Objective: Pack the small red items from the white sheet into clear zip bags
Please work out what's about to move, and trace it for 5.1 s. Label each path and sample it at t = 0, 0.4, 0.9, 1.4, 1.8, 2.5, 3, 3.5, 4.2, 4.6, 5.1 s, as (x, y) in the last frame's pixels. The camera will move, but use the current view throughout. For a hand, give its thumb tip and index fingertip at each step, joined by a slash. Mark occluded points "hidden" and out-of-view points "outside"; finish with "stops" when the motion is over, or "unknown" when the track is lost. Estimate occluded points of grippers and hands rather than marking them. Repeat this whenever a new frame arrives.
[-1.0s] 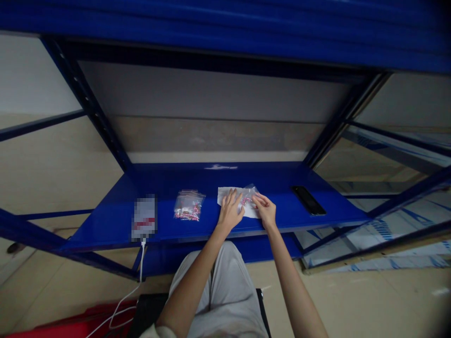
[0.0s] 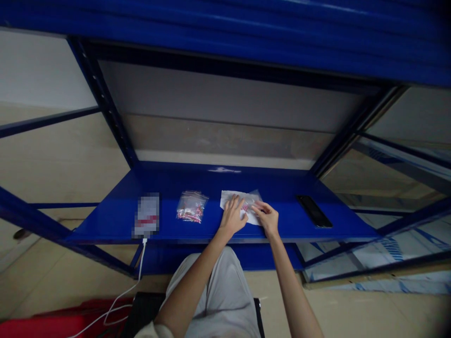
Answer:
clear zip bag: (251, 201) (253, 201) (253, 199) (254, 200) (256, 199) (256, 200) (261, 198) (264, 198) (237, 228) (226, 248) (226, 284)
right hand: (252, 207)/(255, 202) (253, 206)/(254, 203) (254, 205)/(255, 203) (254, 206)/(256, 204) (257, 205)/(258, 203) (257, 204)/(259, 203) (261, 203)/(261, 202) (263, 202)/(265, 197) (262, 204)/(258, 206) (231, 232)/(226, 233) (234, 266)/(230, 268)

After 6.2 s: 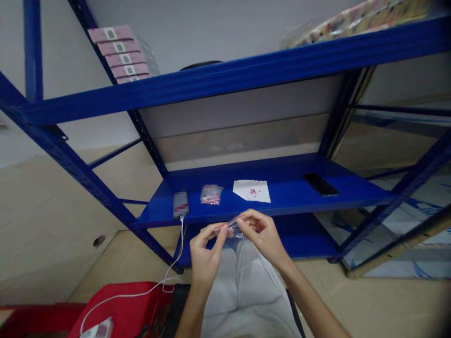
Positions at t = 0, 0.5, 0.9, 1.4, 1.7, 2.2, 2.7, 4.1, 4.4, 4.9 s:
clear zip bag: (233, 231) (235, 224) (242, 220) (245, 221) (242, 224) (222, 225) (231, 227) (241, 214) (235, 212) (231, 201)
left hand: (227, 229)/(227, 225) (229, 218)/(236, 215) (237, 213)/(240, 212) (239, 211)/(240, 217) (234, 214)/(237, 217) (209, 211)/(210, 213) (221, 214)/(222, 217) (239, 199)/(236, 199) (232, 195)/(231, 195) (223, 191)/(220, 187)
right hand: (237, 222)/(237, 222) (237, 214)/(237, 217) (242, 210)/(241, 214) (246, 208)/(249, 216) (243, 212)/(248, 220) (258, 203)/(265, 190) (231, 208)/(228, 210) (244, 197)/(243, 201) (238, 193)/(236, 195) (235, 195)/(239, 186)

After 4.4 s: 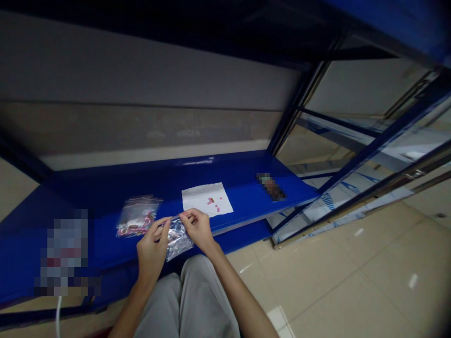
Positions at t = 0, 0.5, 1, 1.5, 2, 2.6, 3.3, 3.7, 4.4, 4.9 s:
clear zip bag: (178, 238) (172, 221) (172, 210) (167, 205) stops
clear zip bag: hidden hidden hidden hidden hidden hidden (143, 211) (149, 213) (153, 215) (154, 216)
left hand: (171, 224)/(170, 219) (155, 217)/(151, 208) (147, 216)/(143, 204) (147, 217)/(141, 207) (148, 217)/(142, 208) (146, 217)/(142, 208) (136, 218)/(136, 208) (145, 222)/(150, 210) (166, 219)/(166, 226) (164, 218)/(168, 220)
right hand: (181, 216)/(179, 217) (178, 219)/(185, 200) (177, 223)/(184, 198) (178, 214)/(178, 199) (249, 198)/(258, 189) (217, 221)/(224, 234) (161, 224)/(159, 216) (173, 208)/(168, 207) (172, 216)/(177, 200) (168, 222)/(171, 209)

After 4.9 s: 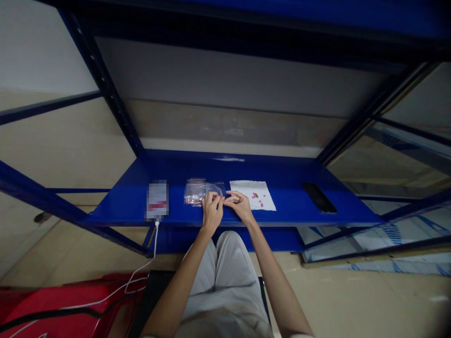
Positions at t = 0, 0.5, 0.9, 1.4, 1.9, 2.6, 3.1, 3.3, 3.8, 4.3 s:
clear zip bag: (214, 194) (217, 192) (218, 192) (221, 194) (230, 195) (225, 191) (232, 191) (251, 190) (259, 194) (260, 192)
left hand: (222, 198)/(223, 201) (223, 199)/(224, 200) (223, 199)/(223, 201) (224, 201)/(224, 207) (228, 199)/(230, 206) (225, 186)/(224, 197) (220, 192)/(229, 192) (238, 195)/(237, 184) (255, 206)/(259, 193) (253, 205)/(256, 194)
right hand: (225, 202)/(226, 192) (225, 201)/(224, 198) (226, 200)/(225, 200) (227, 199)/(229, 193) (227, 202)/(227, 192) (236, 192)/(227, 189) (243, 193)/(238, 198) (264, 192)/(259, 197) (268, 191)/(268, 191) (269, 192)/(268, 190)

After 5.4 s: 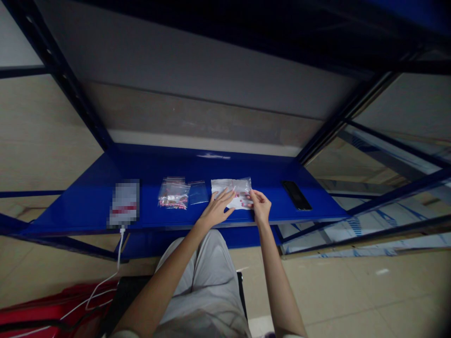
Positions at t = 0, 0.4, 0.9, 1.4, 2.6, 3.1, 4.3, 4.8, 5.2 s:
clear zip bag: (242, 191) (242, 190) (246, 188) (248, 188) (253, 188) (248, 191) (249, 189) (244, 188) (245, 187)
left hand: (234, 209)/(238, 194) (234, 209)/(238, 194) (234, 209)/(239, 196) (233, 210)/(237, 200) (239, 214)/(244, 201) (235, 208)/(236, 195) (233, 204)/(234, 204) (240, 193)/(238, 192) (238, 193)/(236, 194)

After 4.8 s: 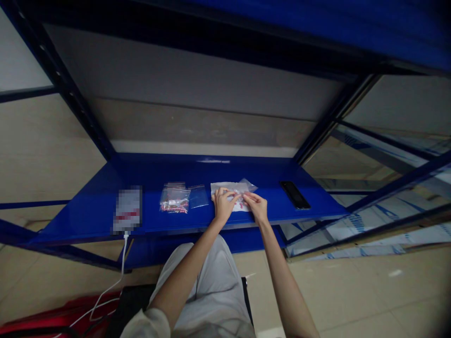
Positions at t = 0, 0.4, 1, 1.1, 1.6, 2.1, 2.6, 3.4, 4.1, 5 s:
clear zip bag: (242, 190) (244, 188) (243, 188) (244, 189) (244, 189) (236, 192) (208, 203) (215, 213) (215, 213) (207, 219)
left hand: (239, 194)/(236, 194) (236, 194)/(235, 196) (234, 194)/(233, 195) (236, 194)/(234, 195) (236, 197)/(241, 186) (237, 194)/(235, 195) (211, 204)/(208, 202) (211, 205)/(205, 210) (211, 206)/(208, 207) (209, 203)/(212, 206)
right hand: (244, 196)/(244, 193) (244, 194)/(243, 193) (243, 196)/(244, 193) (244, 195)/(244, 193) (248, 195)/(250, 186) (255, 192)/(250, 192) (253, 192)/(250, 192) (251, 190)/(247, 194) (226, 208)/(231, 194) (216, 208)/(216, 207)

